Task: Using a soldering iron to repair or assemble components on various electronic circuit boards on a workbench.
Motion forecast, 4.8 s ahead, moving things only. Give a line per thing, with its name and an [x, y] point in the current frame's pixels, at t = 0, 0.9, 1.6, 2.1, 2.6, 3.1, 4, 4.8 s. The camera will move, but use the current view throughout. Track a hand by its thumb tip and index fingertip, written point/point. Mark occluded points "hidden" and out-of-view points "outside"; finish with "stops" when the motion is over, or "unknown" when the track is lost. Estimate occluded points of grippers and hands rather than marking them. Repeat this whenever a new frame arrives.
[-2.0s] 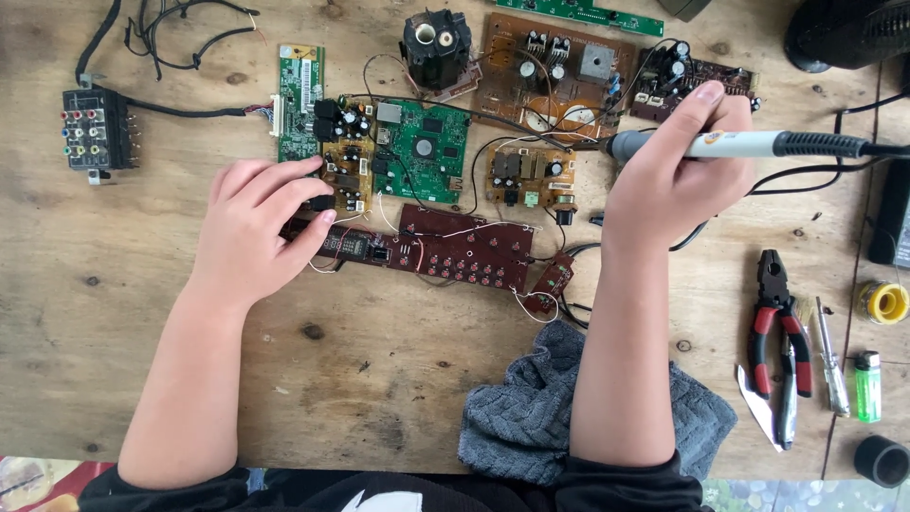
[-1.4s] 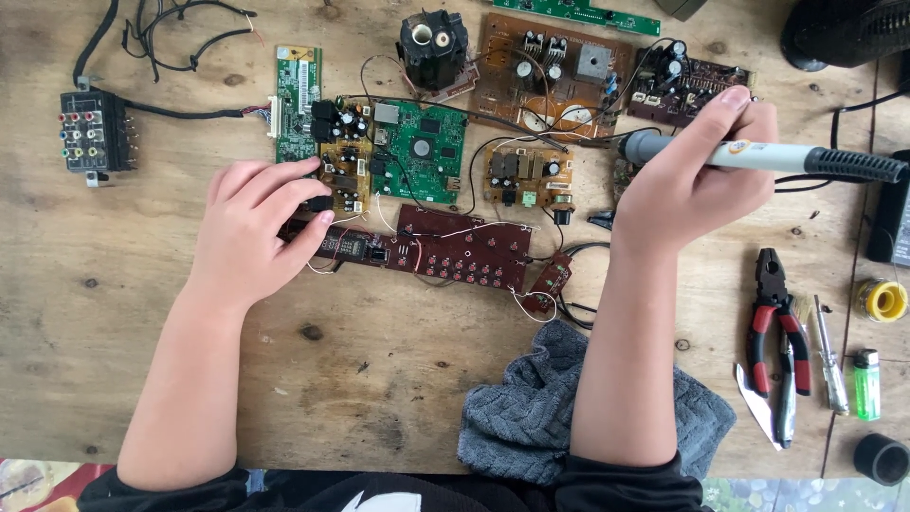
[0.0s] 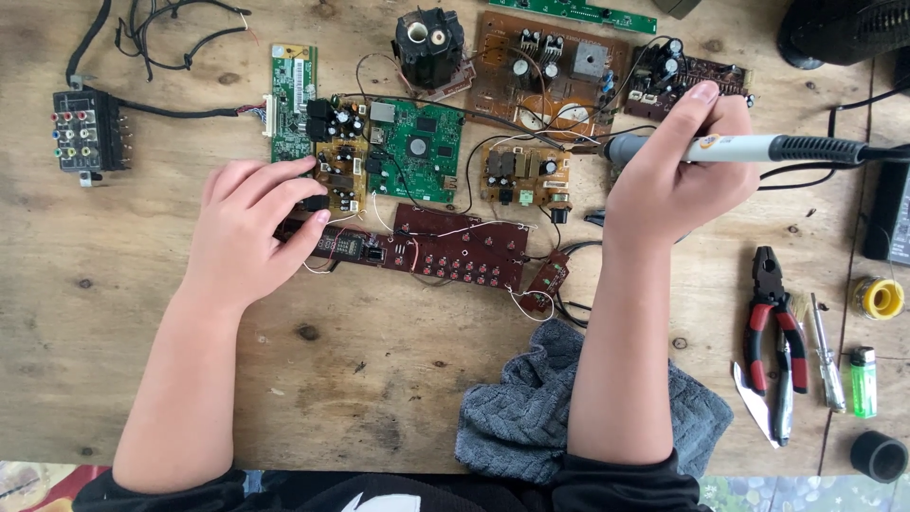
white and grey soldering iron: [732, 148] [713, 143] [698, 133] [718, 138] [732, 136] [709, 135] [695, 142] [694, 139]
right hand: [714, 91]/[685, 155] [692, 91]/[667, 150] [671, 83]/[664, 150] [694, 83]/[671, 146] [715, 85]/[680, 155] [687, 88]/[642, 147] [664, 98]/[632, 156] [664, 98]/[630, 153]

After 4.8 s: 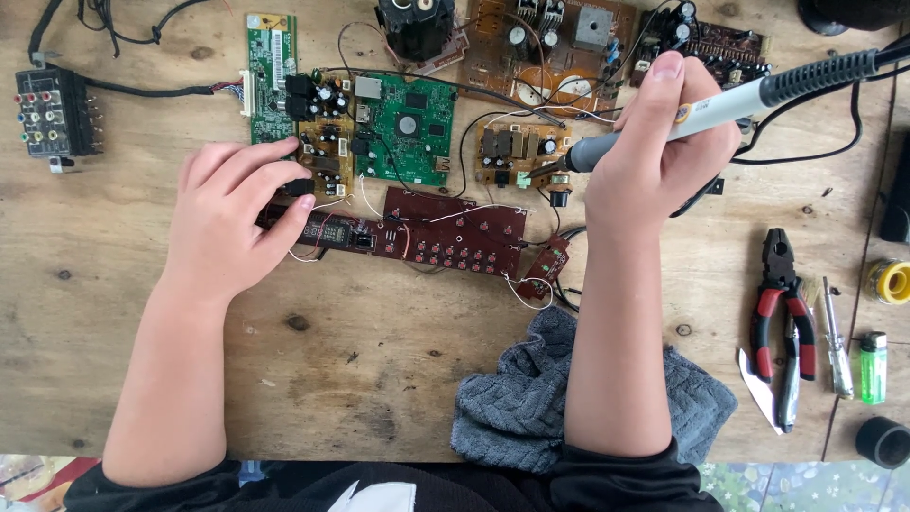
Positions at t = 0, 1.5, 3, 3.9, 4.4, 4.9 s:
white and grey soldering iron: [708, 114] [710, 113] [682, 124] [680, 128] [847, 156] outside
left hand: [306, 190]/[302, 177] [304, 191]/[302, 177] [305, 191]/[301, 178] [305, 189]/[301, 176] [306, 191]/[302, 177] [344, 254]/[308, 172]
right hand: [676, 67]/[636, 130] [678, 64]/[637, 133] [646, 73]/[607, 134] [646, 78]/[606, 133] [883, 112]/[799, 135] outside/[877, 123]

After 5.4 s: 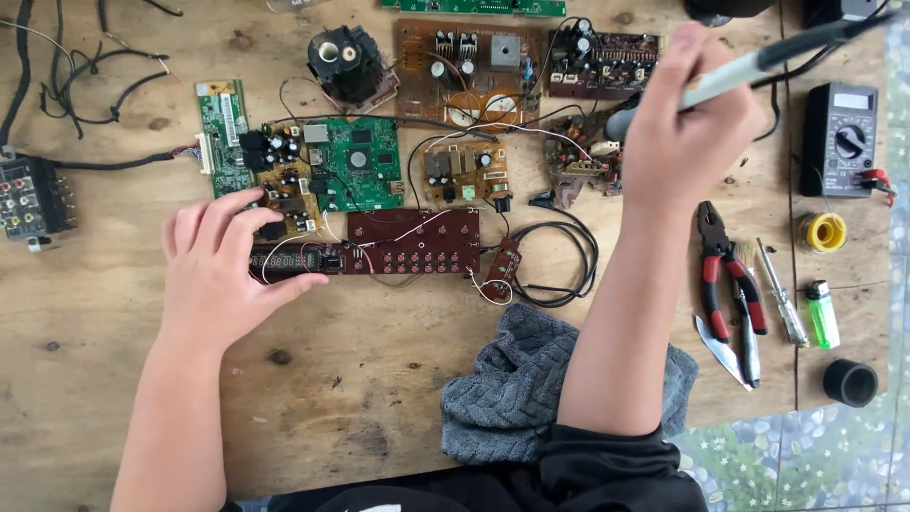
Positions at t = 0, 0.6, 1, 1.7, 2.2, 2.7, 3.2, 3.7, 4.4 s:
white and grey soldering iron: [715, 84] [691, 75] [684, 90] [708, 132] [692, 128] [737, 114] [735, 114] [721, 119] [712, 121]
left hand: [324, 282]/[272, 220] [415, 289]/[387, 256] [563, 164]/[595, 119] [573, 167]/[584, 139] [576, 178]/[576, 159] [589, 183]/[580, 169] [592, 182]/[579, 170] [596, 186]/[587, 177] [599, 184]/[596, 173]
right hand: [691, 33]/[662, 97] [648, 39]/[645, 111] [662, 46]/[660, 117] [685, 68]/[663, 139] [680, 68]/[657, 119] [728, 48]/[708, 126] [717, 53]/[701, 131] [712, 58]/[696, 138] [703, 62]/[685, 136]

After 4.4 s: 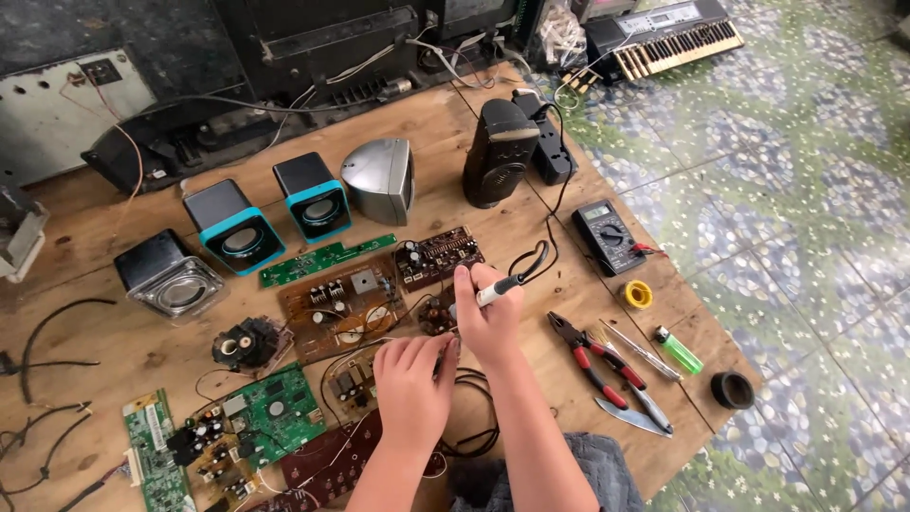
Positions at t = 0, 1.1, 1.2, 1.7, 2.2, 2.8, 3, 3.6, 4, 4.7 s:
left hand: [457, 346]/[452, 339] [451, 341]/[444, 329] [448, 342]/[444, 329] [441, 341]/[444, 330] [442, 345]/[448, 335] [439, 350]/[449, 342] [439, 348]/[450, 343] [441, 351]/[451, 341] [437, 353]/[449, 339] [444, 347]/[446, 337]

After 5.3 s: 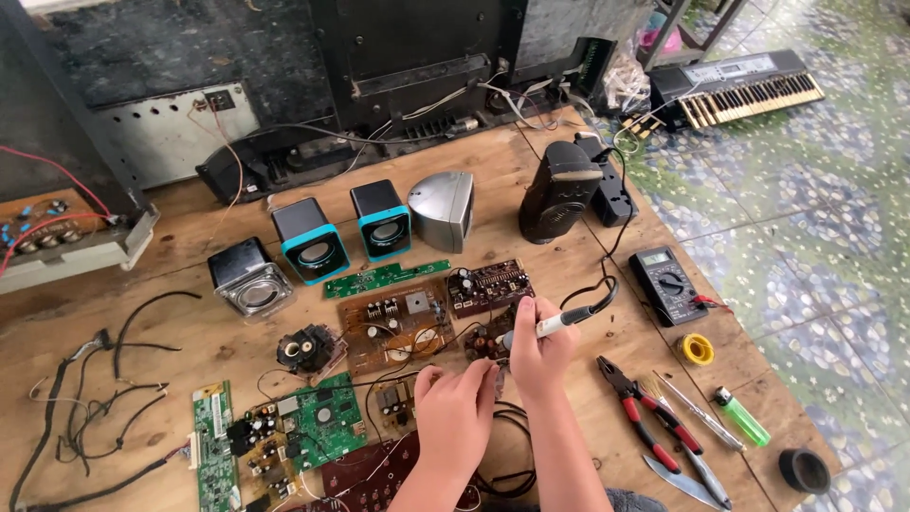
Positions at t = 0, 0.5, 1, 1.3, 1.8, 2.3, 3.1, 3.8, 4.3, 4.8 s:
white and grey soldering iron: [547, 326] [550, 327] [562, 329] [599, 327] [575, 312] [569, 313] [565, 316] stops
right hand: [529, 299]/[530, 339] [532, 299]/[530, 339] [540, 304]/[534, 337] [594, 294]/[572, 309] [568, 280]/[546, 296] [561, 284]/[539, 296] [558, 286]/[536, 301] [556, 286]/[535, 303] stops

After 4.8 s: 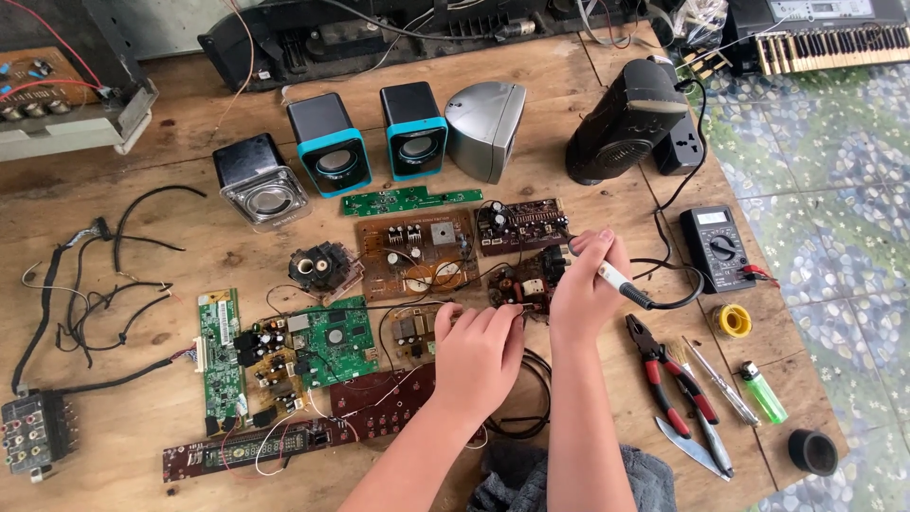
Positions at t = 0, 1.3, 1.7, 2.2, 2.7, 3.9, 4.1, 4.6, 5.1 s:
white and grey soldering iron: [609, 273] [608, 273] [608, 283] [583, 268] [582, 267] [584, 266] [583, 267] [585, 267] [636, 282]
right hand: [608, 232]/[576, 259] [607, 232]/[576, 258] [606, 237]/[573, 257] [565, 230]/[543, 252] [568, 227]/[544, 247] [571, 226]/[545, 247] [570, 226]/[544, 247] [571, 227]/[545, 247] [636, 241]/[600, 258]

